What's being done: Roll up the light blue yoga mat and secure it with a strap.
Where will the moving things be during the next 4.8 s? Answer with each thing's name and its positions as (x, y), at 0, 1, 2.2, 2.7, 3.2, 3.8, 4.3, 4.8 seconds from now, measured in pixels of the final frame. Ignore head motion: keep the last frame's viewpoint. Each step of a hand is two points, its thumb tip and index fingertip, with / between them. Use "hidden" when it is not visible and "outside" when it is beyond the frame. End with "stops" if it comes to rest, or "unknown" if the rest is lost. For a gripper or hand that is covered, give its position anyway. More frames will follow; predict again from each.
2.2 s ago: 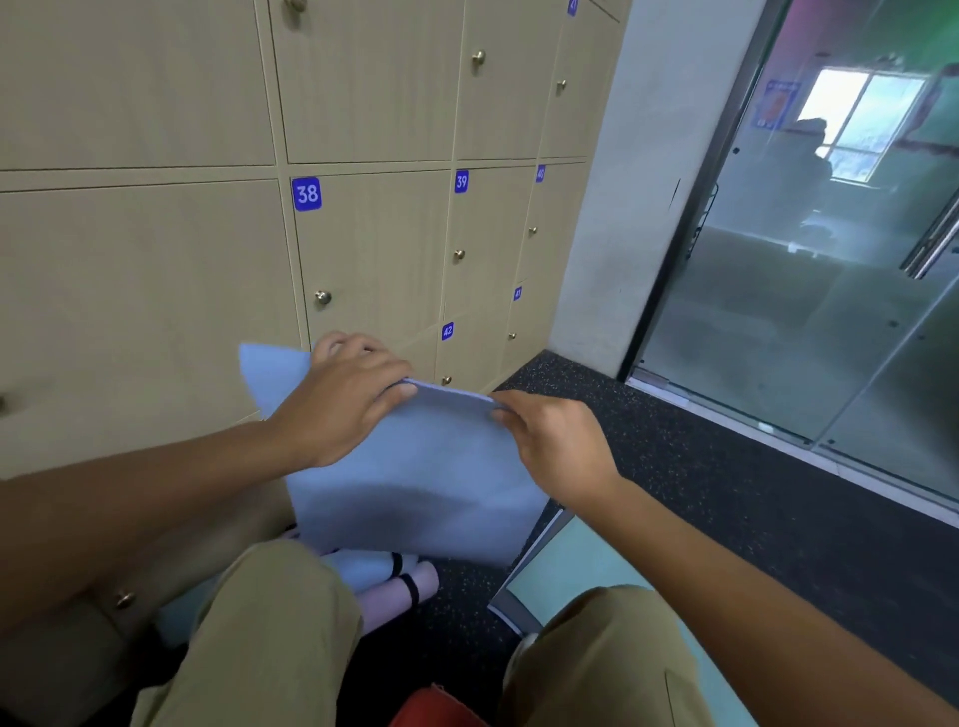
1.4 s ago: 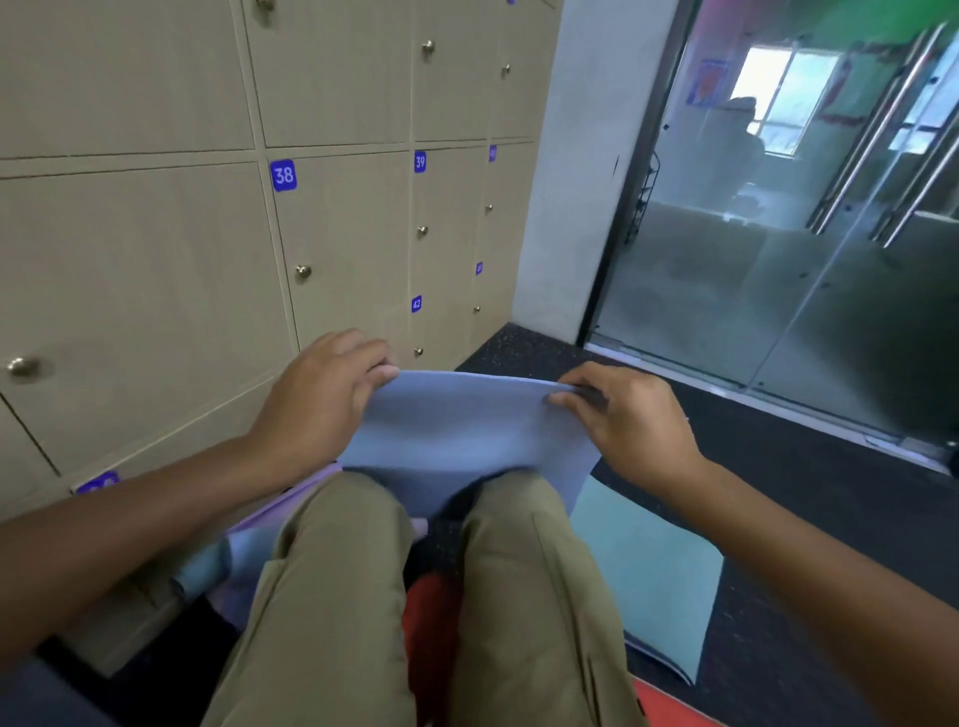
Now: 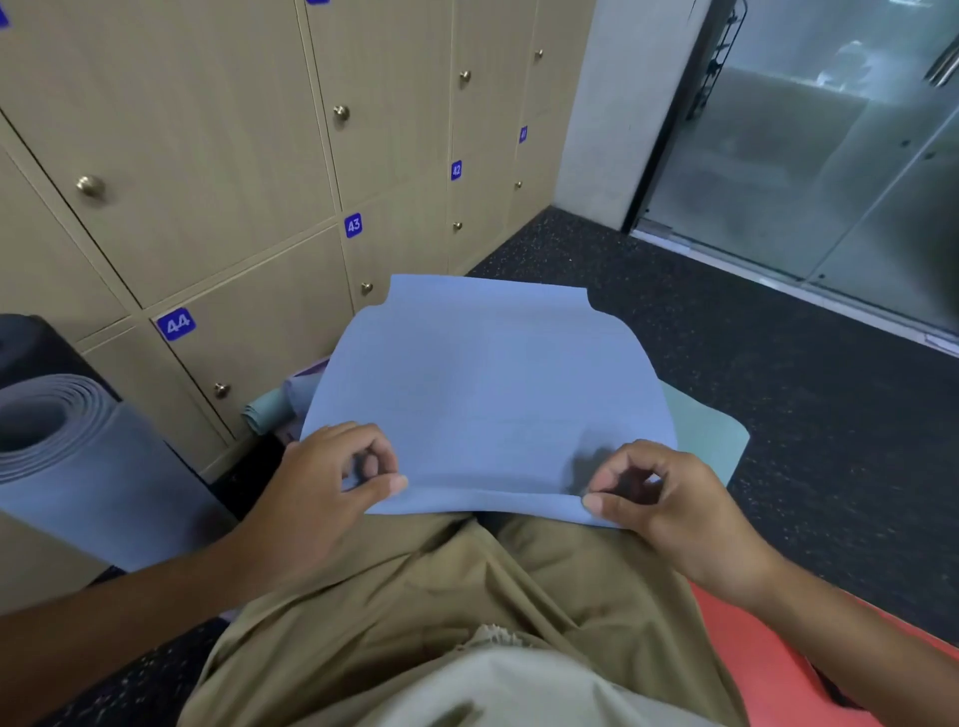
light blue yoga mat: (487, 393) (486, 396) (500, 366) (497, 365) (491, 365) (491, 347) (485, 344) (489, 331)
left hand: (406, 484)/(386, 485) (418, 479)/(397, 479) (425, 434)/(404, 426) (424, 447)/(395, 453) (431, 464)/(396, 445) (427, 407)/(420, 397) (436, 405)/(416, 402) (443, 374)/(432, 383)
right hand: (583, 502)/(600, 501) (571, 522)/(593, 496) (573, 438)/(601, 445) (569, 441)/(599, 449) (562, 466)/(594, 445) (559, 405)/(592, 420) (558, 393)/(586, 399) (561, 402)/(591, 393)

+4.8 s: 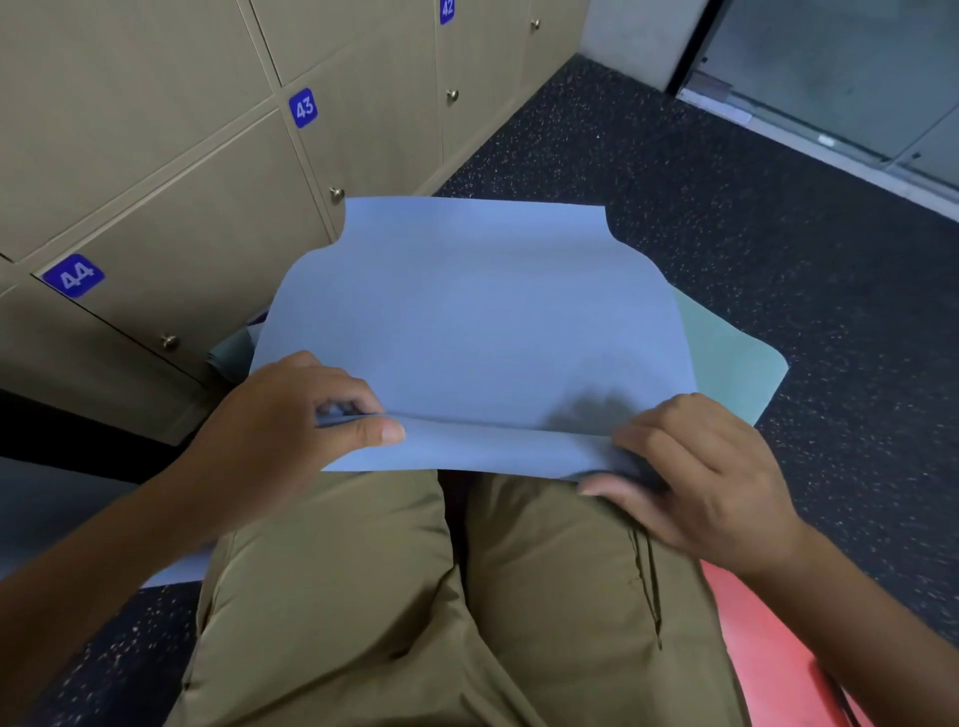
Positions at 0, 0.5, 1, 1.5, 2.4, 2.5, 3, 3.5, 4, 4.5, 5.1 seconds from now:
light blue yoga mat: (477, 342) (482, 326) (483, 315) (485, 303) (488, 291) (488, 288) (486, 282) (493, 273) (492, 259) (500, 252) (502, 249)
left hand: (401, 432)/(390, 429) (413, 385)/(389, 402) (430, 394)/(398, 394) (436, 353)/(411, 367) (459, 331)/(436, 324) (452, 321)/(441, 327) (468, 337)/(443, 321) (471, 293)/(455, 296) (493, 317)/(463, 284) (499, 273)/(475, 265) (490, 274)/(473, 243)
right hand: (583, 455)/(627, 433) (588, 405)/(612, 405) (598, 375)/(620, 390) (580, 370)/(609, 380) (583, 340)/(599, 346) (581, 328)/(595, 342) (574, 298)/(582, 311) (552, 319)/(570, 305) (551, 276)/(568, 300) (554, 277)/(566, 272) (544, 266)/(552, 256)

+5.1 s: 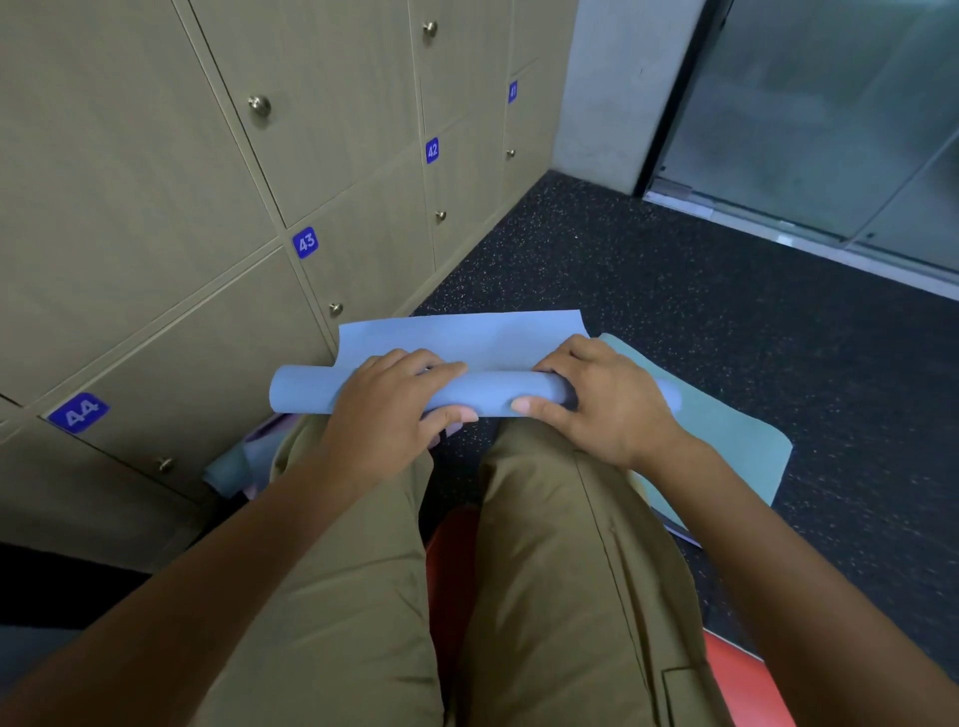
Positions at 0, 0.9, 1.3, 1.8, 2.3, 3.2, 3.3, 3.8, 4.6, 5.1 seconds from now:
light blue yoga mat: (482, 378) (489, 354) (479, 417) (456, 607) (455, 622) (426, 503) (428, 496) (432, 483) (431, 445) (455, 415)
left hand: (471, 405)/(456, 370) (482, 369)/(421, 335) (457, 463)/(407, 403) outside/(404, 677) outside/(403, 695) (435, 556)/(405, 528) (423, 527)/(406, 503) (434, 523)/(409, 489) (444, 475)/(411, 439) (451, 407)/(429, 401)
right hand: (521, 397)/(532, 378) (539, 334)/(572, 341) (547, 410)/(595, 406) (571, 716)/(628, 641) (550, 678)/(603, 659) (498, 494)/(552, 532) (480, 479)/(546, 521) (481, 422)/(525, 454) (480, 376)/(504, 411) (503, 412)/(511, 400)

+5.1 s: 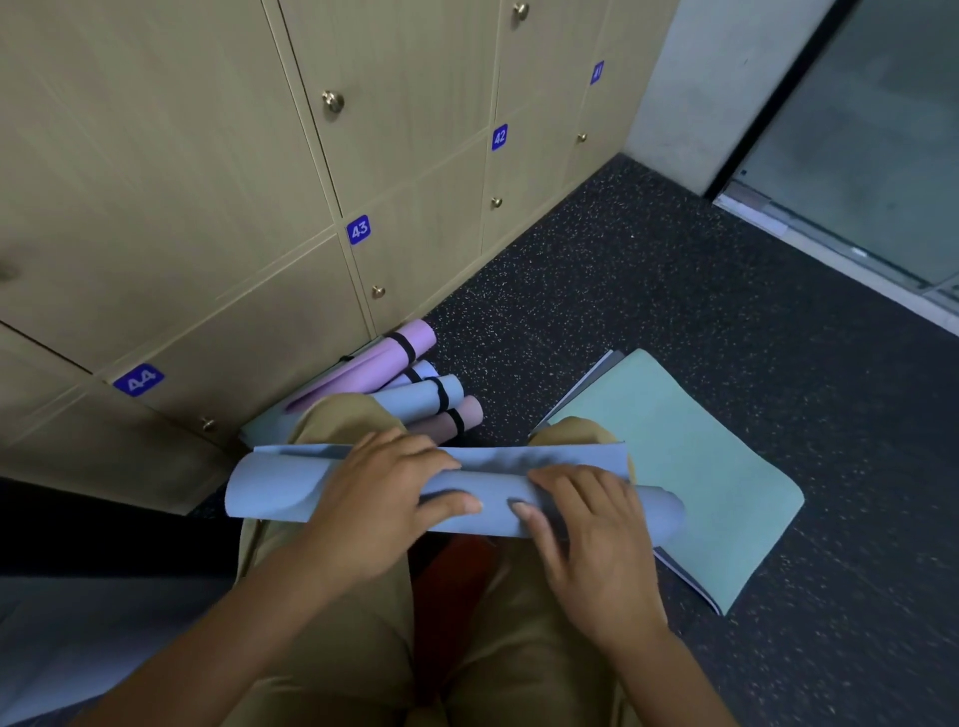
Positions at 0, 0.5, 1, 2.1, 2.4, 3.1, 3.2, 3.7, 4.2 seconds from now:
light blue yoga mat: (479, 495) (497, 477) (506, 453) (618, 356) (619, 380) (525, 517) (525, 509) (541, 482) (606, 482)
left hand: (478, 498)/(458, 469) (499, 513)/(477, 442) (520, 492)/(479, 425) (628, 396)/(575, 350) (632, 443)/(604, 356) (554, 566)/(544, 470) (564, 563)/(543, 457) (586, 510)/(543, 424) (664, 516)/(630, 444)
right hand: (525, 502)/(534, 484) (539, 442)/(545, 455) (566, 464)/(574, 432) (722, 324)/(831, 255) (706, 371)/(866, 204) (520, 565)/(568, 398) (527, 543)/(578, 371) (557, 467)/(580, 357) (680, 446)/(754, 330)

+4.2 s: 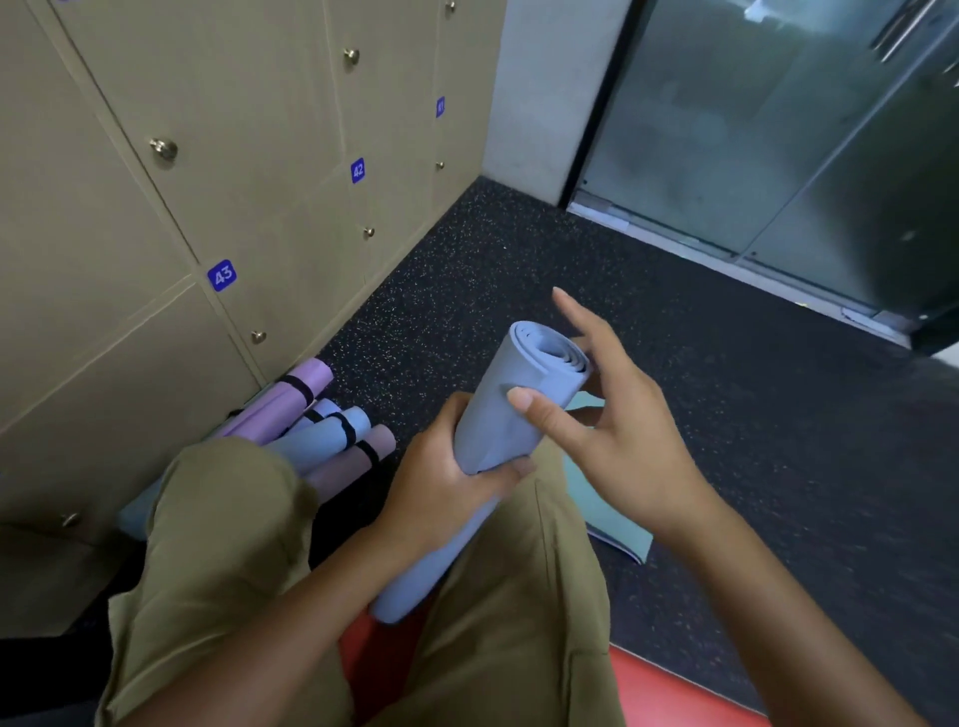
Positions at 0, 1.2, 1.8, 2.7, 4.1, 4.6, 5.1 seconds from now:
light blue yoga mat: (482, 450) (467, 512) (467, 513) (462, 512) (462, 511) (470, 505) (599, 516)
black elastic strap: hidden outside outside (717, 584) (649, 524) (638, 508) (650, 502)
left hand: (533, 465)/(498, 413) (628, 562)/(607, 498) (626, 561)/(605, 496) (620, 558)/(601, 489) (624, 529)/(598, 495) (616, 492)/(609, 454) (643, 566)/(642, 437)
right hand: (519, 397)/(556, 294) outside outside/(738, 716) (709, 586)/(709, 535) (645, 560)/(635, 488) (654, 529)/(659, 459) (687, 496)/(689, 447)

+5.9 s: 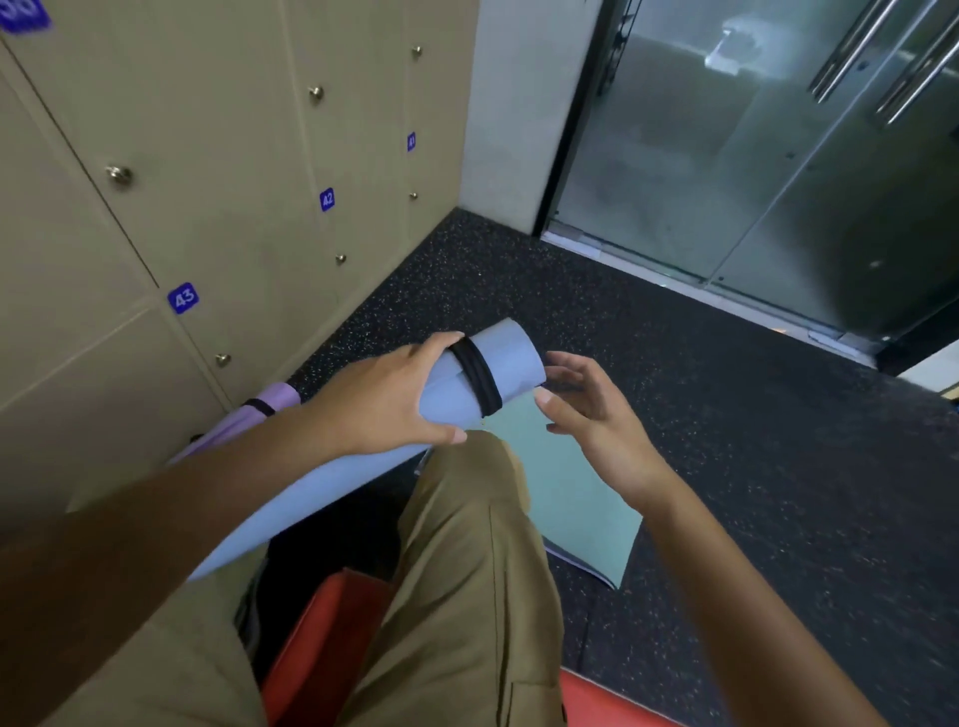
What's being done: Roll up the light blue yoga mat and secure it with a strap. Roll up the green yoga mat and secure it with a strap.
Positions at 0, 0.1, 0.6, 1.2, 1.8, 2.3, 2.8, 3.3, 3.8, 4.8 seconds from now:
light blue yoga mat: (360, 465) (334, 441) (274, 379) (227, 445) (198, 485) (164, 476) stops
black elastic strap: (477, 375) (448, 347) (348, 308) (253, 405) (247, 434) stops
green yoga mat: (569, 495) (569, 495) (569, 495) (569, 495) (569, 495) (569, 495) (566, 453) (582, 461) (578, 493) (657, 415)
left hand: (467, 440)/(461, 332) (438, 413)/(427, 308) (333, 351)/(325, 272) (260, 429)/(236, 383) (247, 436)/(229, 416) (303, 417)/(295, 400) (358, 427)/(354, 411) (376, 435)/(373, 420) (407, 414)/(403, 401) (426, 427)/(415, 412)
right hand: (537, 388)/(545, 355) (513, 381)/(522, 348) (416, 353)/(422, 340) (363, 394)/(367, 393) (381, 403)/(388, 403) (421, 438)/(424, 431) (442, 457)/(428, 441) (444, 460)/(434, 438) (471, 425)/(479, 416) (575, 343)/(585, 343)

